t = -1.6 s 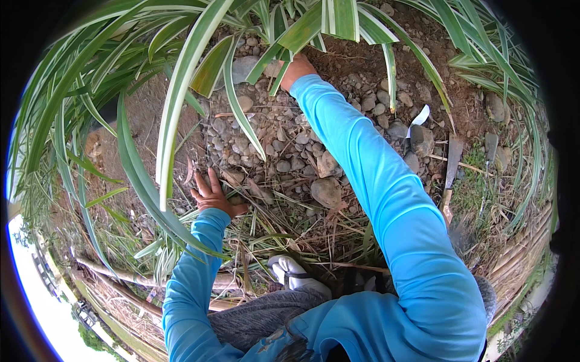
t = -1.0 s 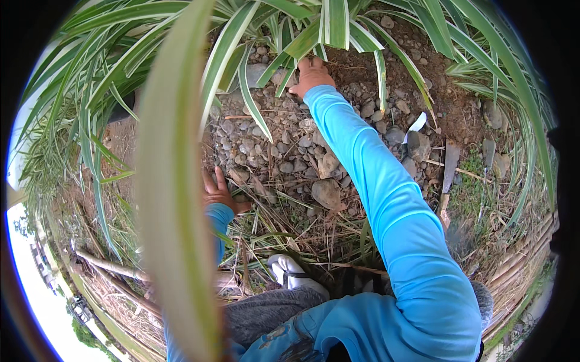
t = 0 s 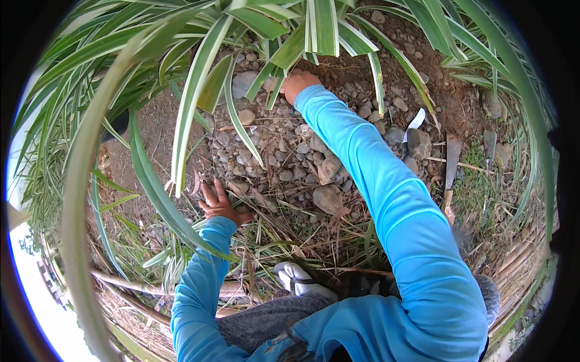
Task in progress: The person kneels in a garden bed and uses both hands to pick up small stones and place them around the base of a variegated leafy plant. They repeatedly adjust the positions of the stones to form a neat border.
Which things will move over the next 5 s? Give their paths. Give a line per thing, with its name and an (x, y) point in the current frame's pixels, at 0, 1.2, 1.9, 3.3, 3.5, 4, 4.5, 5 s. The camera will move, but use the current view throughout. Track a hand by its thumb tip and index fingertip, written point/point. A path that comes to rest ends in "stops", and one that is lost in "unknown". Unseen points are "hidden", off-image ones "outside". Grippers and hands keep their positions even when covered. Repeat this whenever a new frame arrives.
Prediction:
angular blue-gray stone: (419, 143) (412, 139) (357, 78) (306, 76) (304, 77) (310, 73) (308, 73) (306, 79)
left hand: (251, 217)/(217, 181) (234, 174)/(210, 173) stops
right hand: (287, 89)/(287, 72) (409, 150)/(421, 125) (359, 94)/(366, 59) (308, 85)/(302, 66) (308, 83)/(301, 64) (364, 54)/(365, 44) (322, 77)/(316, 62) (311, 83)/(311, 65)

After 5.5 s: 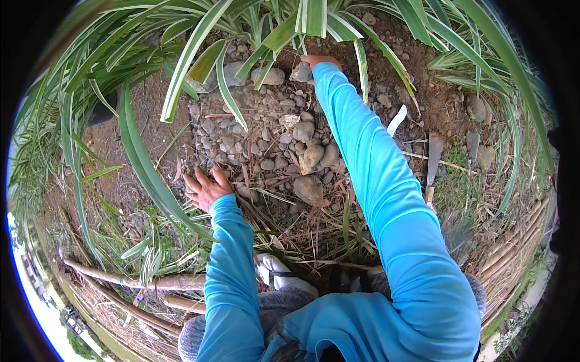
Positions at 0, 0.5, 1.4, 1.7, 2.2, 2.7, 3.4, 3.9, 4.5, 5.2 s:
angular blue-gray stone: (302, 72) (290, 79) (300, 71) (300, 69) (299, 66) (297, 73) stops
right hand: (302, 55)/(311, 64) (310, 77)/(290, 66) (313, 80)/(304, 58) (308, 75)/(312, 53) (310, 66)/(303, 53) (310, 77)/(302, 62) (305, 76)/(296, 57) (300, 76)/(304, 61) (364, 86)/(367, 75) (419, 182)/(429, 170)

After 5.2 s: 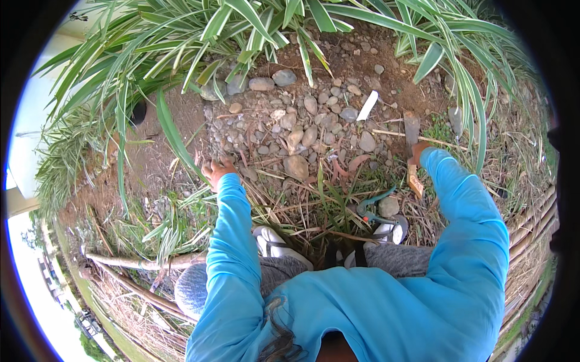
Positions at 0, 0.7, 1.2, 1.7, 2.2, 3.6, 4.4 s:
wooden-handled machete: (413, 147) (419, 143) (394, 154) (389, 161) hidden (414, 159) (414, 159)
rounded gray-brown stone: (296, 167) (296, 167) (296, 165) (296, 165) (301, 171) (312, 69) (310, 69)
left hand: (224, 158)/(213, 161) (287, 160)/(278, 157) (305, 177)/(278, 155) (307, 175)/(277, 158) (305, 183)/(284, 162) (286, 166)/(273, 152) (286, 168)/(274, 152)
right hand: (407, 163)/(417, 152) (412, 169)/(419, 163) (406, 179)/(414, 167) (404, 174)/(407, 161) (341, 166)/(333, 158) (304, 77)/(305, 65) (303, 77)/(302, 66)

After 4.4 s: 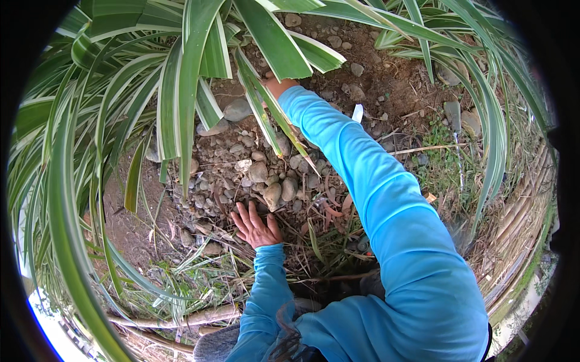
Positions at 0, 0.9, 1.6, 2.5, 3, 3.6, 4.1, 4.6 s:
oblong gray-green stone: (452, 116) hidden hidden (304, 69) (378, 124) (414, 151) (437, 172) (437, 172)
large yellowish stone: (471, 123) hidden hidden hidden hidden hidden hidden (329, 73)
left hand: (270, 215)/(251, 201) (262, 209)/(242, 195) (254, 208)/(235, 202) (257, 205)/(240, 197) (248, 204)/(232, 197) (241, 205)/(225, 197) (252, 205)/(236, 198) (257, 204)/(240, 197)
right hand: (262, 100)/(256, 83) (447, 152)/(446, 138) (446, 119)/(449, 105) (300, 69)/(316, 48) (391, 89)/(397, 72) (462, 111)/(470, 102) (457, 112)/(457, 100) (328, 82)/(323, 64)

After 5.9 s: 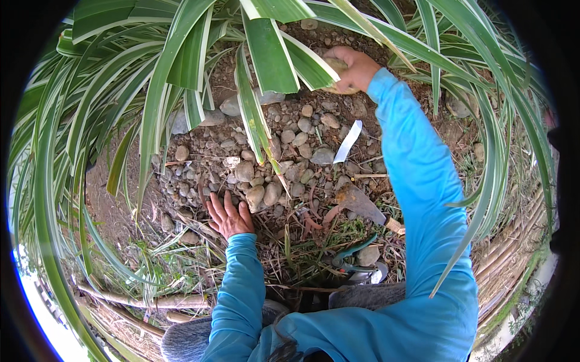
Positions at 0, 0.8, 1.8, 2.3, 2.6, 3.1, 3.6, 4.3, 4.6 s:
wooden-handled machete: (368, 209) (364, 207) (338, 85) (326, 79) (333, 89) (337, 74) (329, 83) (343, 70) (336, 84)
large yellowish stone: (337, 76) (330, 185) stops
right hand: (335, 88)/(324, 63) (395, 231)/(396, 214) (361, 82)/(361, 76) (359, 84)/(356, 69) (362, 85)/(357, 78) (367, 79)/(360, 64) (359, 90)/(358, 75) (368, 82)/(371, 72) (366, 91)/(368, 79)

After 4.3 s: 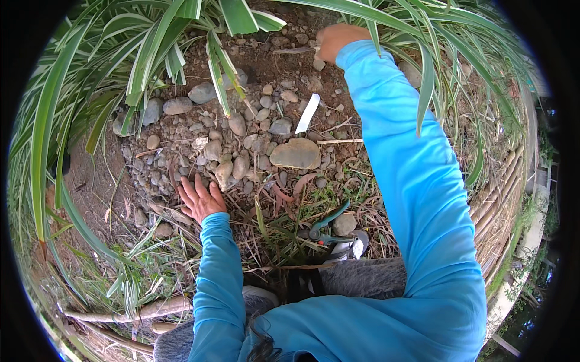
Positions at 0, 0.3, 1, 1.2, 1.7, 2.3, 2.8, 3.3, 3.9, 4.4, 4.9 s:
wooden-handled machete: (297, 51) (292, 62) (277, 67) (290, 59) (284, 67) (352, 115) stops
large yellowish stone: (295, 154) (295, 154) (295, 154) (295, 154) (295, 154) (290, 154) (293, 89) (280, 54) (286, 87) (266, 62) (262, 72)
right hand: (320, 57)/(323, 50) (319, 65)/(320, 56) (305, 61)/(307, 55) (311, 64)/(314, 57) (313, 71)/(318, 64) (299, 170)/(289, 143) (296, 94)/(302, 78) (282, 65)/(285, 47) (295, 100)/(287, 74) (278, 67)/(260, 52) (270, 74)/(254, 66)

